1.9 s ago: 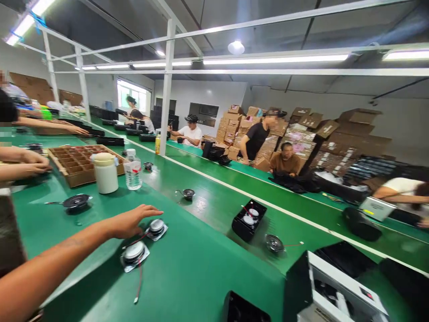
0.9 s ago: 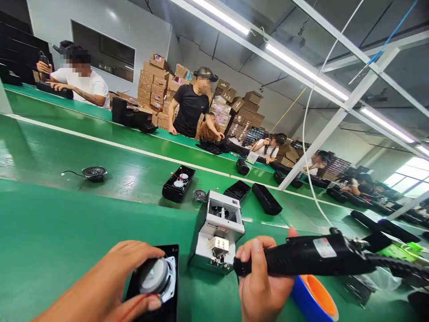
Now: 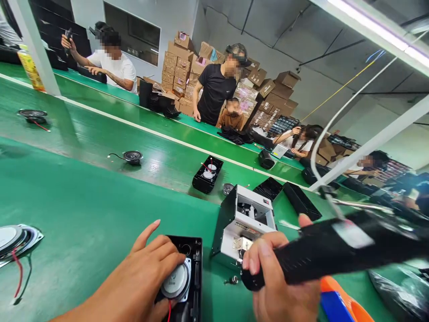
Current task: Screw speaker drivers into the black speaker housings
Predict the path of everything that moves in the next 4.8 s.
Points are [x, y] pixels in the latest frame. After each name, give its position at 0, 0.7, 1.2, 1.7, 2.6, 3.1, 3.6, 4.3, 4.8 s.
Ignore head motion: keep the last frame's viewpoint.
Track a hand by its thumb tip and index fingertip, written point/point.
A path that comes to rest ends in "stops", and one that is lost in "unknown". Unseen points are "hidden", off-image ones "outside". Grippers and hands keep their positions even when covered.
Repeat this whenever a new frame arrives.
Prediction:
black electric screwdriver: [328, 248] [281, 249] [267, 241] [250, 240] [234, 223] [229, 221] [227, 223] [223, 229] [387, 285]
silver speaker driver with red wire: [175, 279] [177, 288] [178, 289] [178, 288] [177, 283] [175, 285] [176, 285] [173, 286] [174, 282]
left hand: [156, 302]/[186, 281] [158, 311]/[184, 286] [157, 310]/[184, 280] [162, 307]/[187, 276] [162, 300]/[183, 278] [160, 302]/[182, 276] [172, 294]/[195, 261] [159, 298]/[184, 268] [162, 295]/[183, 277]
right hand: [261, 234]/[294, 217] [223, 231]/[257, 212] [214, 232]/[247, 209] [203, 238]/[224, 221] [195, 238]/[209, 232] [194, 236]/[207, 231] [192, 238]/[206, 231] [190, 242]/[202, 239] [289, 237]/[364, 230]

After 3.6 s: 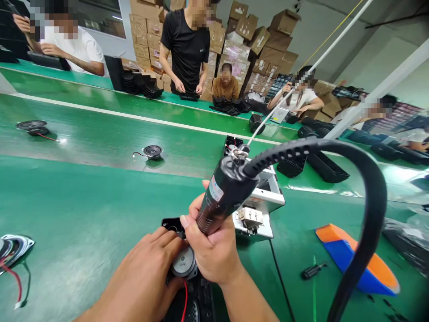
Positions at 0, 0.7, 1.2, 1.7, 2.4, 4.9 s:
black electric screwdriver: [221, 197] [219, 204] outside [379, 219] [284, 283] hidden
silver speaker driver with red wire: [8, 249] [8, 249] [8, 249] [8, 249] [8, 249] outside
left hand: [179, 270]/[198, 237] [167, 275]/[190, 244] [171, 271]/[190, 252] [172, 269]/[190, 249] [176, 280]/[194, 256] [9, 295]/[19, 257]
right hand: [184, 219]/[198, 210] [183, 223]/[195, 218] [295, 200]/[407, 173] [272, 202]/[311, 186] [223, 263]/[224, 284] unknown

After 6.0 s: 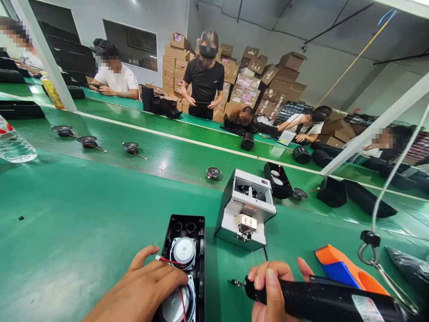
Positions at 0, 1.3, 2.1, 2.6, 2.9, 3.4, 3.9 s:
black electric screwdriver: [328, 302] [326, 212] [273, 247] [267, 244] [247, 213] [252, 214] [255, 230]
silver speaker driver with red wire: [176, 302] hidden hidden [176, 294] [178, 299] stops
right hand: [270, 266]/[300, 256] [259, 205]/[285, 196] [213, 239]/[243, 216] [207, 246]/[228, 223] [204, 229]/[222, 208] [207, 225]/[231, 199] [202, 247]/[217, 224]

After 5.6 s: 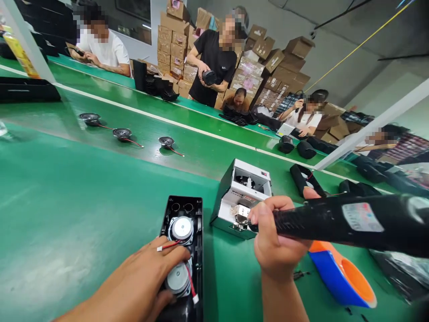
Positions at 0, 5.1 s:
black electric screwdriver: [339, 220] [396, 257]
right hand: [263, 200]/[305, 190] [278, 212]/[352, 203]

